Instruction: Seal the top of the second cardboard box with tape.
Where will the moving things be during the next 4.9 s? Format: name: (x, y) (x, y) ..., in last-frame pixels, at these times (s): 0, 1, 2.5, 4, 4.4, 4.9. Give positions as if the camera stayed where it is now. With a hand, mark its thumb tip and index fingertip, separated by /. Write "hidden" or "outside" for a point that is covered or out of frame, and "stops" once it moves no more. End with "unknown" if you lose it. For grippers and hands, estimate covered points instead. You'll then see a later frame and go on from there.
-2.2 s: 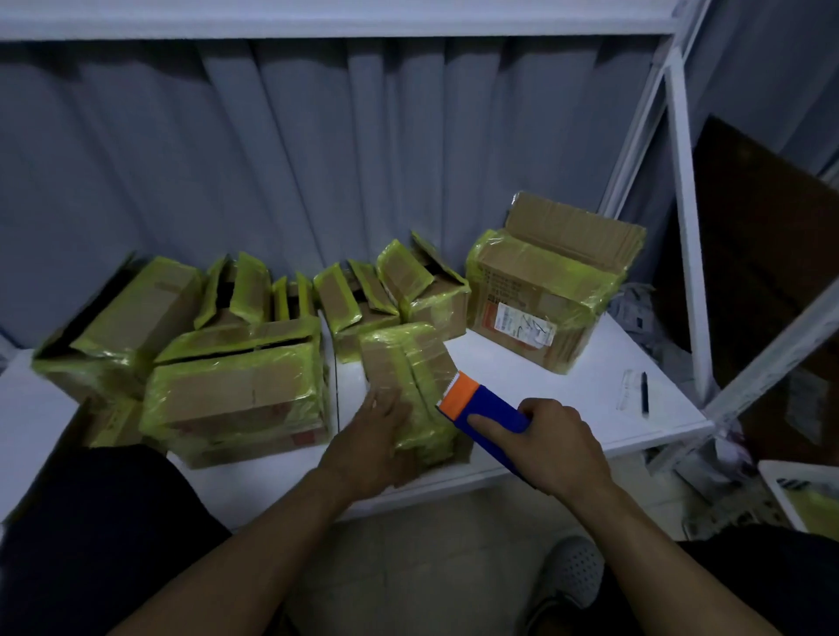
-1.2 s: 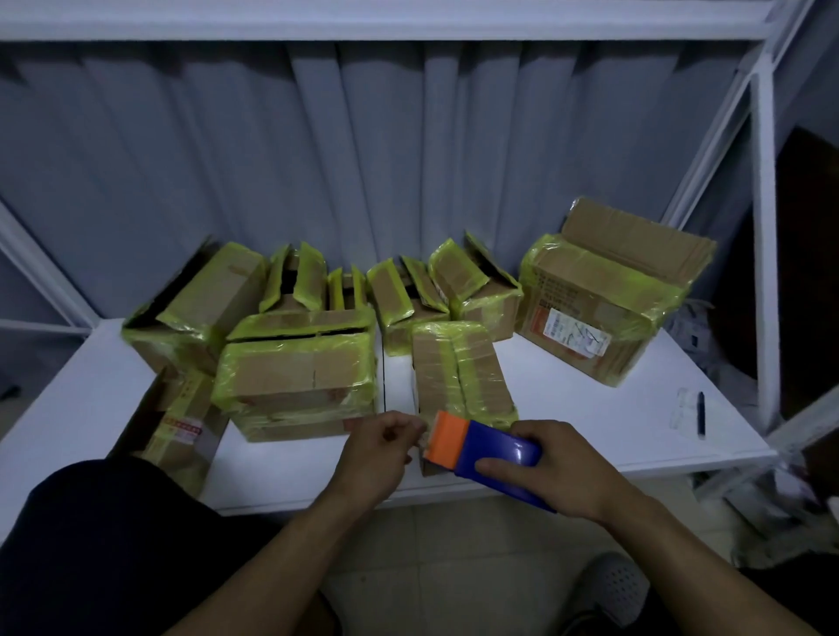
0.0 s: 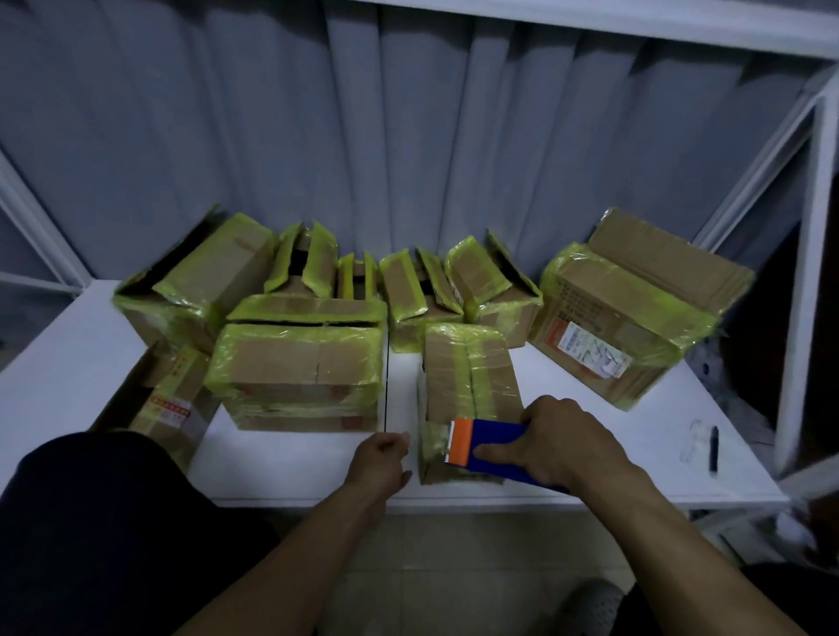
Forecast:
blue and orange tape dispenser: (496, 447) (496, 452) (528, 458) (554, 474) (539, 470) (542, 472)
left hand: (406, 435)/(407, 438) (432, 442)/(443, 423) (440, 455)/(460, 429) (430, 441)/(445, 430) (426, 439)/(440, 427) (454, 455)/(466, 440)
right hand: (474, 446)/(518, 431) (476, 452)/(517, 427) (505, 462)/(550, 445) (529, 477)/(583, 471) (519, 468)/(568, 462) (520, 469)/(568, 463)

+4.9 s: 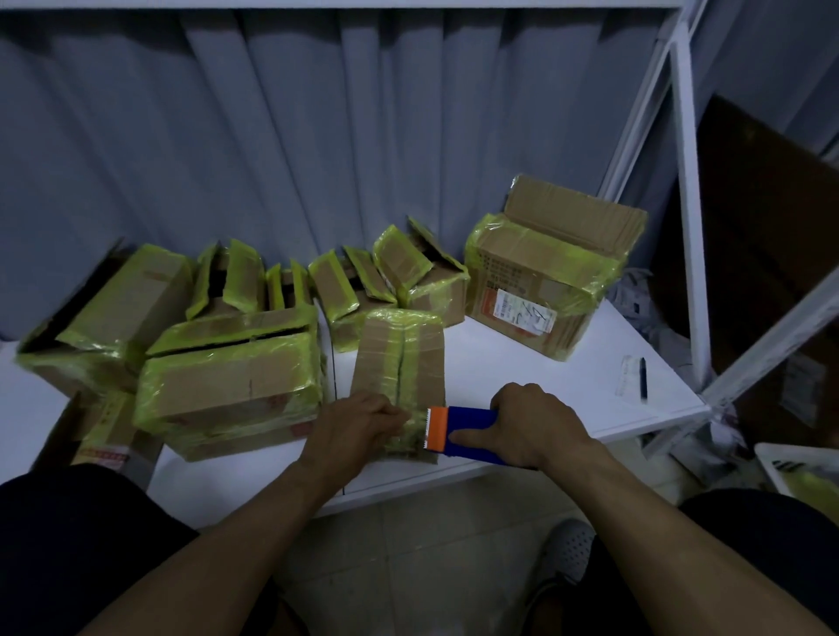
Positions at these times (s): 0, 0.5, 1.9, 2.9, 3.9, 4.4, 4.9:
blue and orange tape dispenser: (472, 433) (487, 431) (476, 445) (474, 433) (490, 415) (229, 327) outside
small cardboard box with yellow tape: (399, 380) (397, 389) (393, 387) (392, 381) (379, 370) (41, 274) outside
left hand: (396, 437)/(405, 420) (389, 435)/(397, 430) (404, 444)/(417, 423) (431, 446)/(411, 421) (409, 424)/(365, 358) (156, 398)/(50, 301) outside
right hand: (450, 435)/(495, 419) (466, 437)/(518, 424) (456, 444)/(501, 437) (463, 429)/(504, 435) (481, 384)/(495, 435) (170, 325)/(217, 326) outside

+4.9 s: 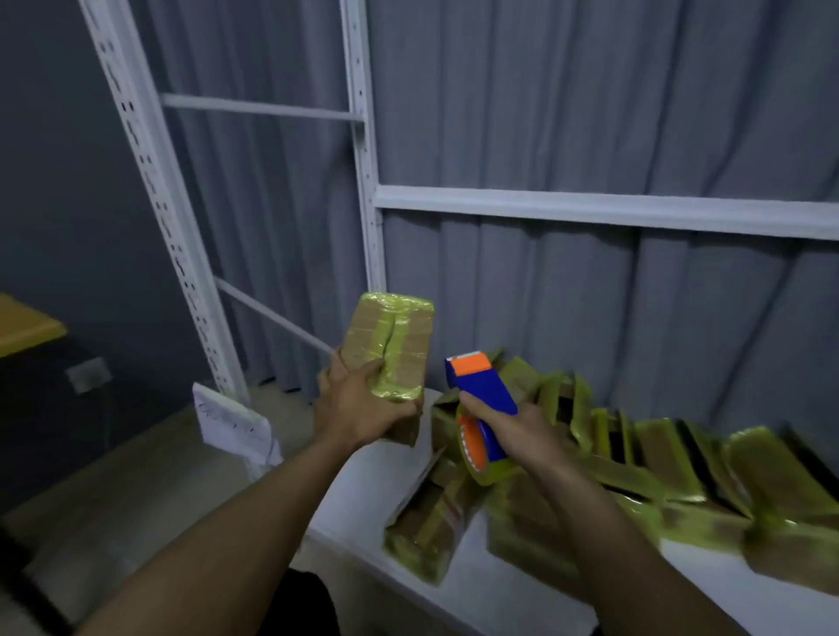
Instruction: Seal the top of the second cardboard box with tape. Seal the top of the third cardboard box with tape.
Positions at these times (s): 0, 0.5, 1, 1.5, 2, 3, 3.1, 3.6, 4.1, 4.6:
blue and orange tape dispenser: (482, 409) (446, 397) (442, 385) (461, 414) (488, 454) (481, 488) (473, 489) (448, 508) (442, 498) (423, 487)
small cardboard box with yellow tape: (388, 359) (393, 405) (390, 373) (390, 380) stops
small cardboard box with red and white label: (433, 518) (433, 518) (433, 518) (429, 516) (424, 539) (455, 561) (447, 561) (439, 562) (414, 533) (407, 534)
left hand: (421, 404)/(385, 361) (404, 415)/(387, 397) (397, 392)/(402, 364) (437, 482)/(419, 465) (405, 501)/(413, 500) (424, 577)/(438, 521) (410, 574)/(430, 520) (400, 599)/(412, 539) (407, 528)/(408, 511) (375, 444)/(385, 456)
right hand: (464, 393)/(474, 405) (435, 380)/(440, 402) (433, 375)/(446, 397) (447, 402)/(457, 423) (475, 439)/(489, 465) (464, 481)/(481, 497) (457, 483)/(473, 498) (433, 503)/(452, 527) (428, 499)/(444, 509) (411, 502)/(425, 496)

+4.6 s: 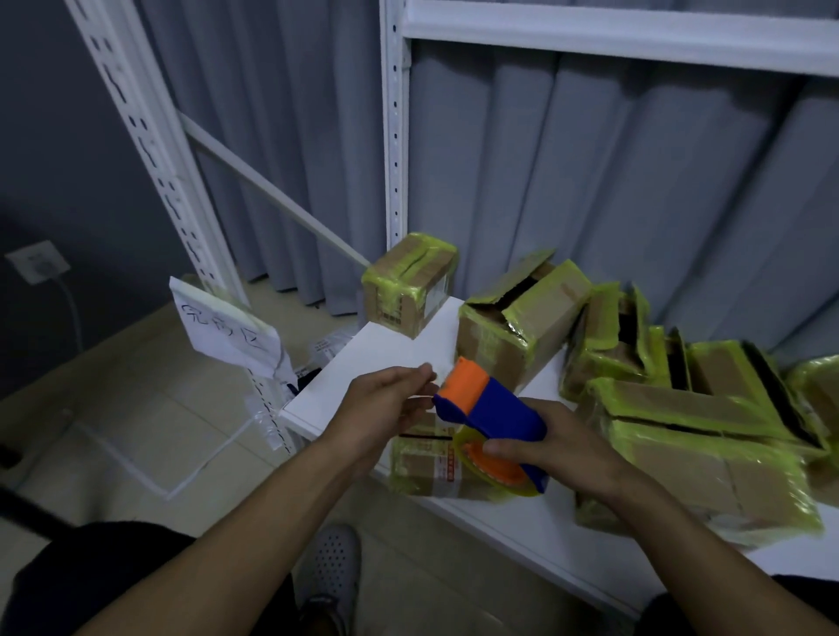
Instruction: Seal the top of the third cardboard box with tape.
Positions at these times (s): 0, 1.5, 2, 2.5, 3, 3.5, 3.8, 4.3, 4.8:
blue and orange tape dispenser: (494, 422) (461, 413) (452, 427) (452, 433) (459, 433) (460, 435) (453, 440) (482, 453) (479, 454)
small cardboard box with red and white label: (448, 462) (448, 462) (448, 462) (448, 462) (459, 466) (453, 473) (444, 477) stops
left hand: (427, 366)/(438, 380) (352, 418)/(354, 421) (372, 444)/(366, 453) (400, 451)/(371, 441) (431, 491)/(401, 403) (416, 492)/(418, 433) (402, 496)/(409, 431) (400, 490)/(417, 421) (423, 496)/(425, 438)
right hand: (487, 445)/(490, 431) (435, 410)/(481, 412) (425, 430)/(473, 419) (424, 436)/(468, 419) (435, 433)/(474, 423) (449, 421)/(477, 436) (444, 430)/(474, 449) (464, 442)/(497, 457) (459, 440)/(489, 452)

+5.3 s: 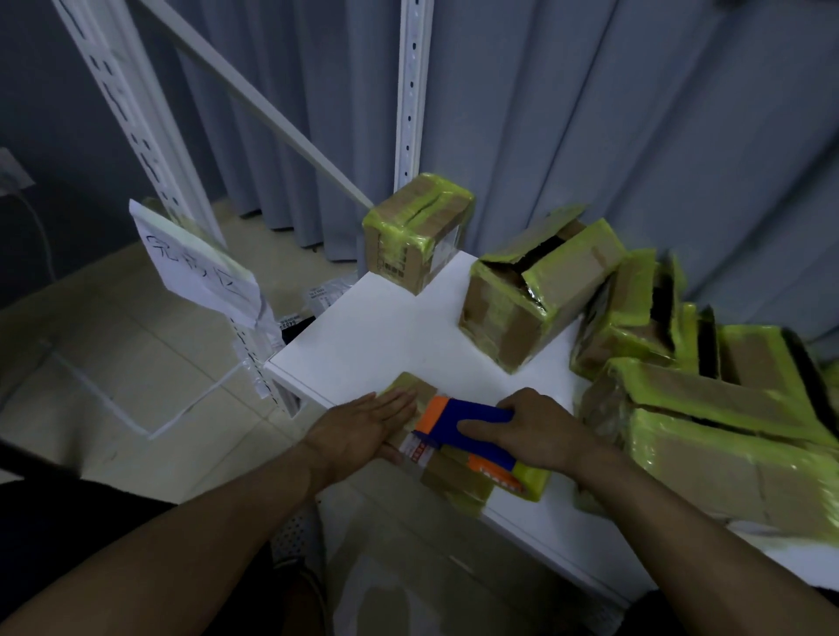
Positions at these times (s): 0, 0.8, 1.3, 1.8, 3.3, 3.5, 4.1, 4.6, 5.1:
blue and orange tape dispenser: (475, 435) (487, 449) (514, 466) (472, 443) (523, 493) (528, 489) (560, 451) (502, 420) (518, 429)
small cardboard box with red and white label: (430, 449) (421, 436) (429, 437) (400, 405) (410, 413) (411, 413) (451, 411) (418, 393) (417, 390)
left hand: (405, 445)/(395, 420) (433, 479)/(433, 408) (433, 475)/(436, 408) (414, 473)/(427, 399) (428, 483)/(436, 412) (433, 481)/(438, 410) (467, 453)/(463, 390) (462, 453)/(453, 365) (445, 450)/(440, 378)
right hand: (461, 418)/(492, 443) (468, 429)/(498, 452) (495, 442)/(525, 468) (451, 420)/(482, 445) (508, 474)/(535, 502) (513, 470)/(540, 501) (540, 419)/(579, 459) (482, 384)/(525, 417) (498, 399)/(543, 438)

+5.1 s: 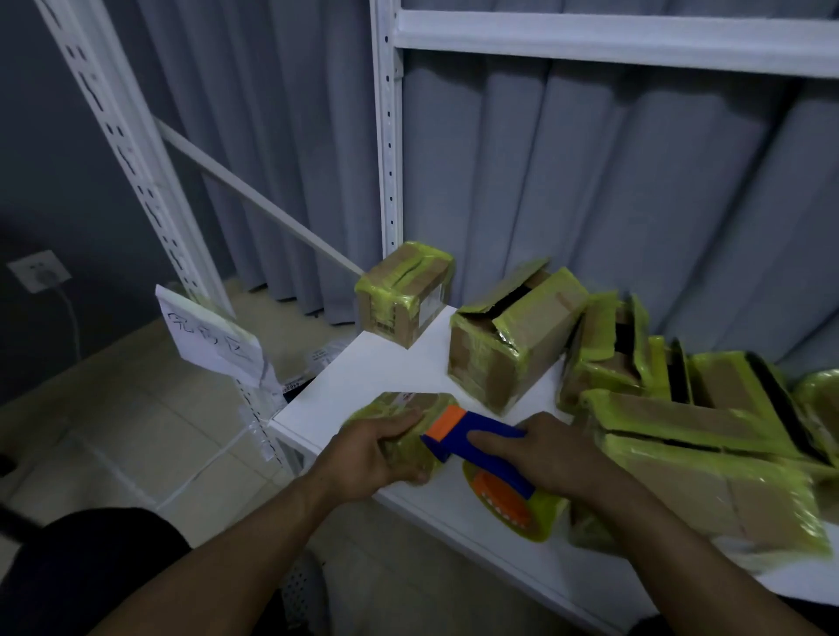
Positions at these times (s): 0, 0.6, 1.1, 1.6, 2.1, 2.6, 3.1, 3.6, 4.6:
blue and orange tape dispenser: (489, 456) (508, 484) (506, 522) (498, 530) (534, 515) (543, 500) (524, 500) (527, 522) (507, 535)
small cardboard box with red and white label: (401, 430) (410, 430) (416, 451) (416, 455) (407, 444) (442, 443) (439, 459) stops
left hand: (430, 484)/(424, 419) (413, 485)/(421, 431) (439, 542)/(452, 482) (434, 547)/(451, 489) (435, 525)/(443, 462) (438, 501)/(456, 471) (451, 436)/(458, 450) (452, 461)/(460, 475) (430, 473)/(440, 474)
right hand: (469, 430)/(513, 463) (489, 458)/(525, 491) (484, 497)/(519, 524) (474, 506)/(513, 528) (511, 490)/(552, 521) (532, 475)/(569, 522) (510, 532)/(535, 513) (522, 582)/(537, 534) (504, 545)/(525, 554)

